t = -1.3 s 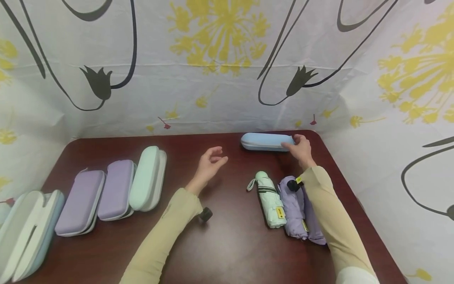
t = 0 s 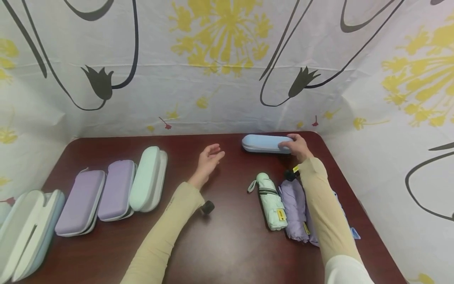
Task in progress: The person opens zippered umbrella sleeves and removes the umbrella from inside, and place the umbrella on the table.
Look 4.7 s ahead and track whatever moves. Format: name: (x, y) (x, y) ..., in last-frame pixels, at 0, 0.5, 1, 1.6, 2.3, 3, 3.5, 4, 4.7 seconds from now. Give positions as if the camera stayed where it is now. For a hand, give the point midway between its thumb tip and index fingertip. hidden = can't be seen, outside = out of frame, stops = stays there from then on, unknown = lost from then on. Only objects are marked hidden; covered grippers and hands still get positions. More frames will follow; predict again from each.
light blue zippered umbrella case: (268, 144) (253, 145) (235, 148) (216, 151) (214, 154) (212, 165) (212, 174) (212, 182) (215, 182)
left hand: (225, 149) (221, 150) (207, 149) (195, 150) (194, 154) (191, 164) (191, 173) (189, 181) (198, 180)
right hand: (288, 140) (274, 144) (256, 146) (239, 148) (236, 152) (235, 164) (236, 173) (237, 180) (243, 174)

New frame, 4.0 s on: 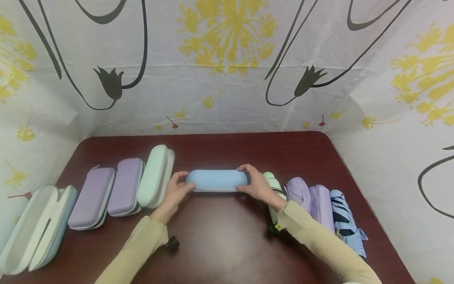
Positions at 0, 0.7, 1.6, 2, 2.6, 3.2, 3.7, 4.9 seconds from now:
left hand: (195, 179) (204, 178) (205, 183) stops
right hand: (242, 179) (248, 173) (243, 171) (243, 171) (245, 170) (253, 174) (256, 177) (254, 184)

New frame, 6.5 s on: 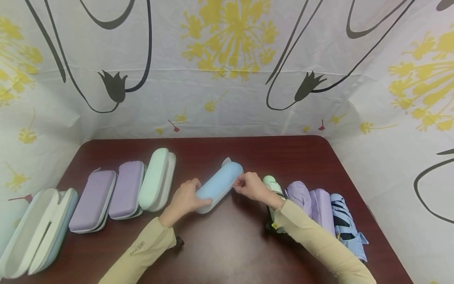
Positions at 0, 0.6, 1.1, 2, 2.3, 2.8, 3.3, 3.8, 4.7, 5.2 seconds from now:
light blue zippered umbrella case: (219, 187) (218, 187) (218, 188) (219, 191) (220, 193) (221, 193) (221, 193) (223, 195) (229, 195) (230, 194)
left hand: (209, 195) (209, 196) (210, 198) (217, 203) (218, 201) (222, 174) (225, 174) (223, 177) stops
right hand: (238, 188) (235, 188) (234, 189) (234, 196) (237, 196) (238, 196) (239, 197) (240, 197) (254, 199) (257, 200)

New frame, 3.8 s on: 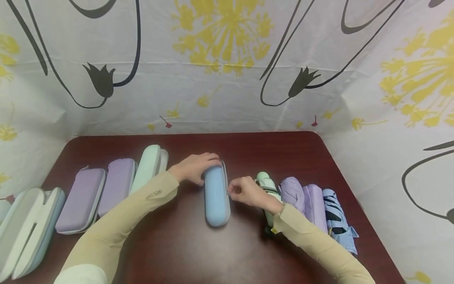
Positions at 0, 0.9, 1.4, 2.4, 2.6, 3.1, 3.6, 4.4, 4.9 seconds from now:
light blue zippered umbrella case: (217, 192) (223, 192) (224, 191) (224, 189) (221, 187) (221, 184) (220, 179) stops
left hand: (217, 174) (215, 177) (214, 176) (210, 181) (207, 182) (204, 183) stops
right hand: (234, 195) (249, 196) (252, 197) (258, 193) (260, 194) (257, 192) (249, 191) (230, 194) (221, 198)

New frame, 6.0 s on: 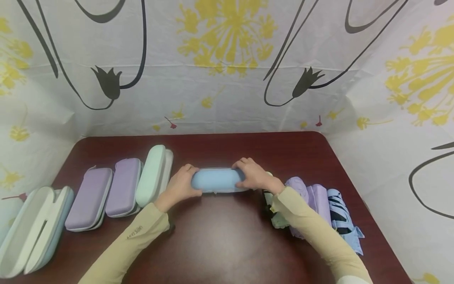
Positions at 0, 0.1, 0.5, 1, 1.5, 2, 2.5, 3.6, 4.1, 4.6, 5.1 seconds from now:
light blue zippered umbrella case: (219, 180) (218, 181) (220, 185) (217, 190) (214, 189) stops
left hand: (204, 181) (204, 179) (205, 172) (211, 166) (216, 167) (218, 179) (215, 179) (206, 179) (207, 181) stops
right hand: (238, 176) (238, 179) (238, 190) (228, 202) (225, 201) (231, 189) (230, 190) (222, 181) (217, 180) (218, 174) (220, 175)

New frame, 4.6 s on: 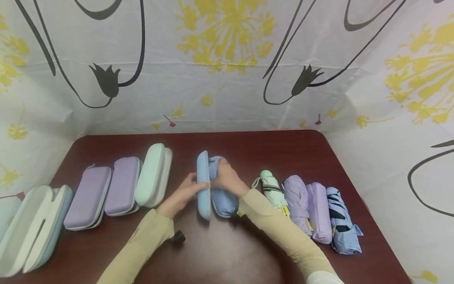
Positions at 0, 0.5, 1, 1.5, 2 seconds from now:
light blue zippered umbrella case: (211, 186) (210, 189) (207, 189) (190, 184) (185, 187)
plain blue folded umbrella: (223, 188) (222, 190) (229, 184) (247, 192) (254, 201)
left hand: (208, 180) (208, 183) (202, 183) (187, 177) (188, 182)
right hand: (217, 172) (220, 174) (232, 167) (248, 173) (252, 182)

